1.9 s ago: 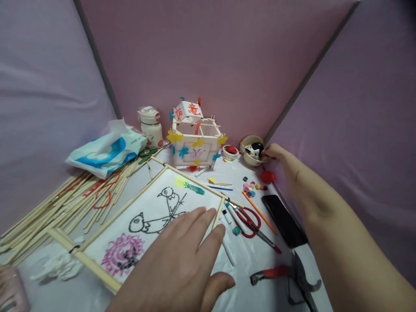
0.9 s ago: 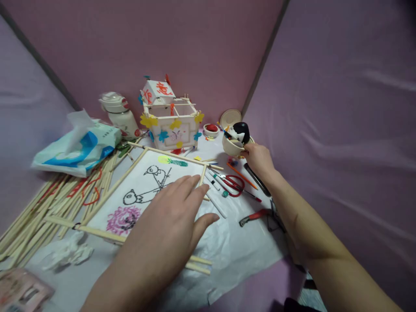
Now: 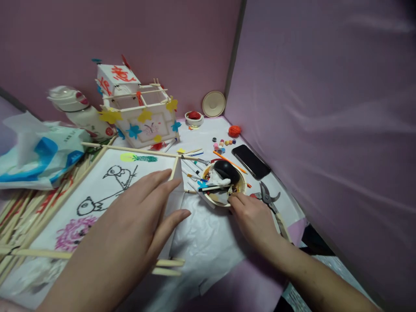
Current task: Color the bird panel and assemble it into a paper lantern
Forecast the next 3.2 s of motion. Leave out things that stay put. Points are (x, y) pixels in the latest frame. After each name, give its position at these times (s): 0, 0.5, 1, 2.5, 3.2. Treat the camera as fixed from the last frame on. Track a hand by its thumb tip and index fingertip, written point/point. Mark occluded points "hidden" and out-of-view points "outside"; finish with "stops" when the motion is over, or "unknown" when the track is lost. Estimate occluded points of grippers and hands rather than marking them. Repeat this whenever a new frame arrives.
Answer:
bamboo and paper lantern with bird and panda panels: (104, 204) (118, 193) (101, 202) (92, 209) (91, 209)
right hand: (236, 207)/(232, 209) (240, 190)/(238, 194) (235, 185)/(233, 188) (251, 175)/(253, 176) (239, 185)/(247, 202)

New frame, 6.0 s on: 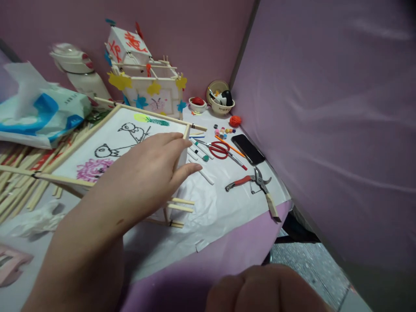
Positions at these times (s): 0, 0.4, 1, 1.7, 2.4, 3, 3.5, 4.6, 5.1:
bamboo and paper lantern with bird and panda panels: (117, 152) (119, 152) (121, 156) (120, 163) stops
black rubber band: hidden hidden (217, 265) (191, 245) (175, 234) (184, 211) (178, 218) (172, 200) (167, 206)
left hand: (205, 163)/(193, 145) (205, 165)/(194, 145) (203, 164)/(193, 150) (186, 157)/(188, 156) (191, 163)/(191, 155) (191, 163)/(191, 153) (190, 162)/(191, 153) (186, 159)/(188, 153) (188, 158)/(188, 149)

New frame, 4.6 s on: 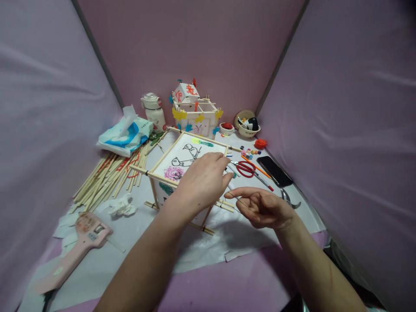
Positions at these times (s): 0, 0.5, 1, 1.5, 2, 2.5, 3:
bamboo and paper lantern with bird and panda panels: (183, 171) (182, 171) (182, 172) (181, 172) (180, 172) (205, 175) (202, 177)
black rubber band: (222, 200) (219, 204) (220, 206) (220, 205) (216, 205) (246, 198) (236, 167)
left hand: (229, 172)/(229, 168) (230, 172)/(229, 165) (229, 173)/(228, 166) (228, 173)/(227, 167) (231, 169)/(231, 154) (149, 187)/(122, 171) (177, 210)/(174, 205)
right hand: (258, 204)/(227, 199) (225, 234)/(219, 200) (226, 218)/(215, 205) (223, 211)/(226, 208) (216, 207)/(217, 201) (250, 202)/(248, 196) (233, 208)/(231, 202)

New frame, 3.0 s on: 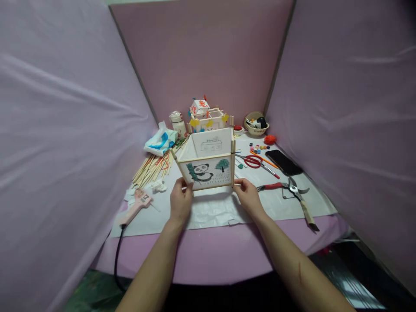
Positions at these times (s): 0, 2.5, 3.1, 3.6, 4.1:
bamboo and paper lantern with bird and panda panels: (208, 161) (201, 158) (191, 163) (192, 162) (190, 165)
black rubber band: (233, 153) (224, 146) (214, 151) (218, 153) (220, 161)
teal marker cap: (240, 166) (240, 166) hidden hidden (244, 145)
left hand: (191, 183)/(189, 181) (190, 192)/(185, 189) (178, 191)/(178, 190) (181, 192)/(181, 193) (180, 191)/(180, 194)

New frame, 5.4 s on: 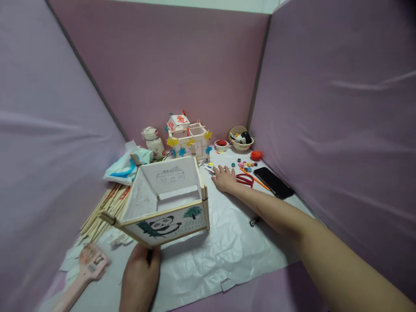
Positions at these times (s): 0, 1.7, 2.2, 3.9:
bamboo and paper lantern with bird and panda panels: (166, 201) (178, 203) (196, 205) (198, 233)
black rubber band: (205, 198) (219, 201) (233, 187) hidden
short bamboo stick: hidden (225, 154) (252, 171) (201, 244)
white marker pen: (211, 172) (227, 184) hidden hidden
left hand: (157, 243)/(159, 242) (163, 246)/(167, 240) (180, 247)/(178, 254) (204, 256)/(201, 248)
right hand: (213, 176)/(214, 167) (220, 153)/(223, 151) (246, 178)/(246, 181) (196, 256)/(193, 245)

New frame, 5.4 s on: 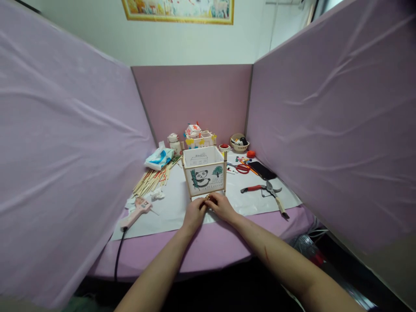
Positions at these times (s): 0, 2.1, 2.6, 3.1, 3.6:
short bamboo stick: (207, 198) (209, 199) (208, 198) (242, 208) (254, 216)
left hand: (207, 204)/(211, 202) (209, 203)/(210, 204) (209, 203)/(210, 203) (239, 209)/(242, 213) (250, 218)/(253, 220)

